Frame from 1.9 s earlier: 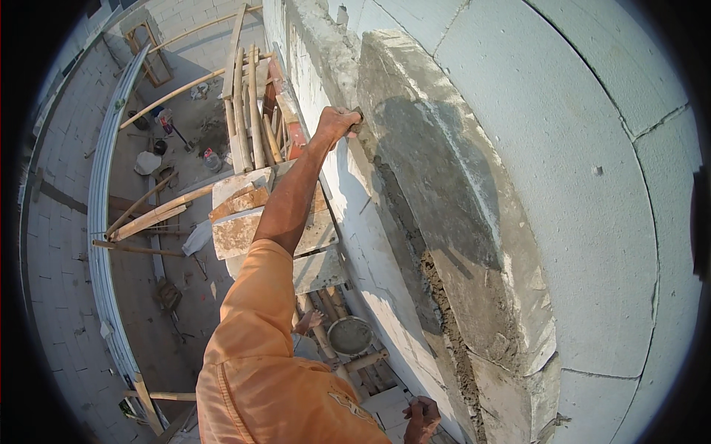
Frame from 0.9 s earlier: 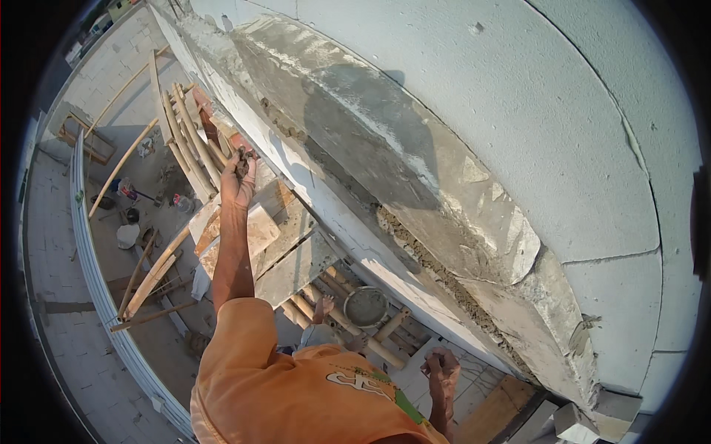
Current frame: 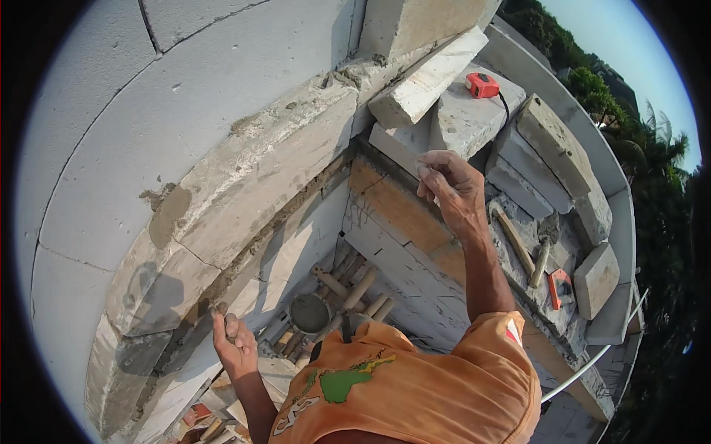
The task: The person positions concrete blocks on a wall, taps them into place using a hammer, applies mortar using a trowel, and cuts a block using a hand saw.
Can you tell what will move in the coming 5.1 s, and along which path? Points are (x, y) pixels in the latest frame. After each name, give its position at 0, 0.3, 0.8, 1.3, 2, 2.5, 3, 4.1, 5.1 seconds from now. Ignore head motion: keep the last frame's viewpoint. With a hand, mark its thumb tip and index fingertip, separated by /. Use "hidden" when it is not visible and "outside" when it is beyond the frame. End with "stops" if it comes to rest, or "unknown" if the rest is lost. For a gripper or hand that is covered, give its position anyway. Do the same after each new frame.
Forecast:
lump of grey mortar: (231, 326) (268, 299) (307, 256) (302, 257) (296, 249) (293, 230) (169, 183) (164, 192) (159, 189)
left hand: (211, 316)/(224, 318) (246, 282)/(260, 282) (265, 247)/(300, 229) (264, 253)/(304, 227) (267, 254)/(292, 229) (249, 257)/(280, 227) (201, 246)/(167, 246) (167, 208)/(160, 205) (162, 206)/(159, 203)
right hand: (427, 172)/(423, 165) (479, 166)/(477, 164) (478, 183)/(481, 170) (318, 269)/(298, 248) (307, 264)/(286, 252) (296, 234)/(284, 226) (181, 185)/(166, 173) (182, 181)/(172, 176) (194, 183)/(171, 181)

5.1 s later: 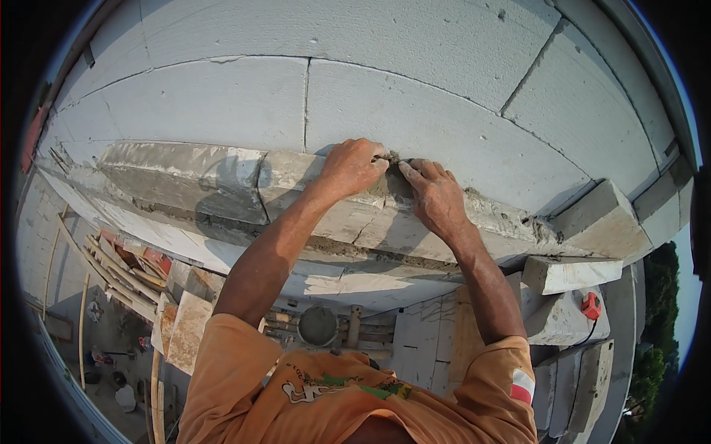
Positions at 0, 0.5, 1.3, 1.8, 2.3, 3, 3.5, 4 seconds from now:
claw hammer with wooden handle: (516, 408) (516, 408) (516, 408) (516, 408) (516, 408) hidden hidden (481, 194)
left hand: (384, 170)/(378, 164) (377, 182)/(382, 173) (374, 175)/(378, 167) (378, 176)/(380, 167) (378, 165)/(375, 151) (366, 202)/(354, 163) (378, 223)/(356, 177) (388, 221)/(357, 182)
right hand: (415, 186)/(405, 167) (411, 194)/(397, 173) (403, 172)/(409, 173) (405, 171)/(412, 175) (491, 280)/(511, 266) (517, 401)/(525, 404) (592, 377)/(588, 379) (477, 210)/(489, 201)

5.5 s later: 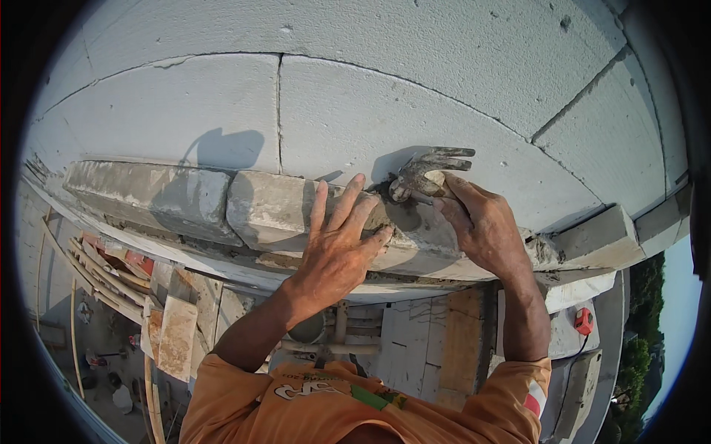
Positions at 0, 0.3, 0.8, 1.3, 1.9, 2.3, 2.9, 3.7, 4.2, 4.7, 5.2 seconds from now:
claw hammer with wooden handle: (440, 183) (443, 176) (435, 184) (416, 179) (478, 207) (456, 198) (461, 197) (451, 192) (439, 189) (508, 228) (459, 332)
left hand: (376, 248)/(386, 238) (376, 248)/(384, 240) (378, 250)/(385, 241) (378, 251)/(386, 238) (378, 251)/(385, 237) (377, 251)/(384, 236) (378, 255)/(381, 242) (381, 260)/(386, 239) (379, 263)/(384, 241) (361, 258)/(375, 232) (366, 255)/(377, 219)
right hand: (442, 204)/(449, 179) (442, 201)/(447, 183) (440, 207)/(444, 186) (424, 202)/(430, 183) (473, 227)/(479, 209) (459, 219)/(464, 204) (452, 222)/(461, 203) (449, 214)/(459, 196) (440, 210)/(449, 192) (493, 244)/(499, 227) (463, 334)/(458, 331)

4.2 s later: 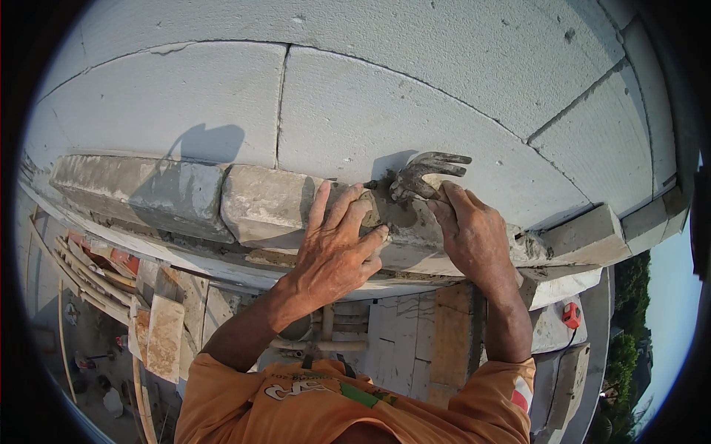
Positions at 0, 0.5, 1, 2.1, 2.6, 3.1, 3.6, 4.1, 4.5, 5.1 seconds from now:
claw hammer with wooden handle: (437, 185) (503, 224) (456, 327) (408, 321) (365, 300) (366, 295) (372, 294) (389, 321) (420, 353) (489, 405)
left hand: (376, 258)/(381, 236) (358, 253)/(372, 227) (363, 250)/(375, 214) (301, 240)/(272, 197) (288, 223)/(280, 197) (290, 224)/(283, 198) (297, 223)/(291, 197) (297, 297)/(290, 277) (299, 309)/(293, 289) (337, 313)/(340, 299)
right hand: (437, 206)/(446, 188) (490, 239)/(495, 223) (457, 328)/(451, 325) (395, 329)/(398, 320) (361, 297)/(375, 272) (362, 292)/(375, 265) (369, 299)/(378, 269) (393, 322)/(389, 311) (411, 353)/(413, 358) (489, 396)/(483, 401)

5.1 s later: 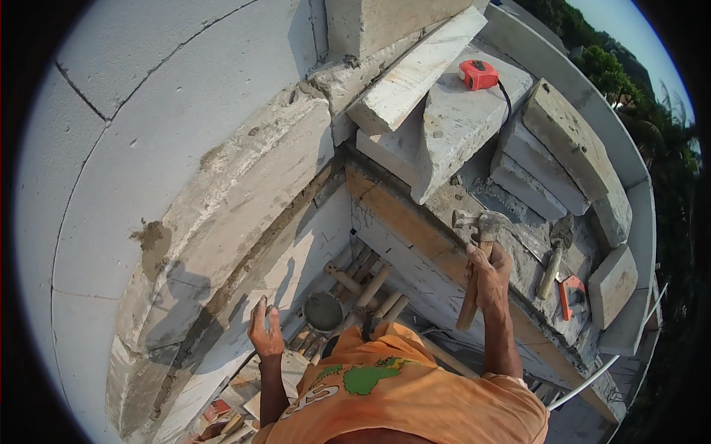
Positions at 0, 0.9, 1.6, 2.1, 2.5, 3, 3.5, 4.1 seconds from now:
claw hammer with wooden handle: (480, 253) (492, 222) (492, 215) (489, 219) (492, 227) stops
left hand: (272, 311)/(263, 299) (273, 306)/(265, 294) (265, 329)/(257, 322) (268, 323)/(261, 316) (273, 352)/(266, 348) (317, 401)/(315, 402) (264, 363)/(256, 362) (285, 374)/(280, 372)
right hand: (468, 245)/(471, 252) (486, 218)/(491, 213) (488, 220)/(497, 203) (490, 232)/(505, 218) (442, 272)/(446, 256) (385, 268)/(385, 257) (297, 259)/(289, 241) (219, 171)/(229, 128)

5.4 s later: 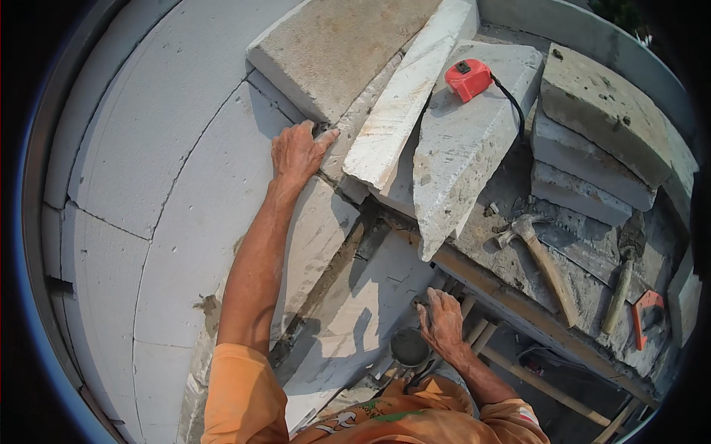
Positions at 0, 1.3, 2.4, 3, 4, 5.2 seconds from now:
claw hammer with wooden handle: (541, 258) (541, 258) (544, 248) (523, 256) (545, 256) (536, 250)
left hand: (337, 139)/(312, 145) (337, 161)/(317, 135) (305, 182)/(283, 147) (281, 246)/(261, 219) (281, 240)/(264, 216) (269, 236)/(252, 214)
right hand: (423, 309)/(431, 290) (449, 308)/(456, 293) (549, 269)/(561, 249) (497, 287)/(511, 260) (537, 283)/(552, 268) (632, 329)/(640, 327)

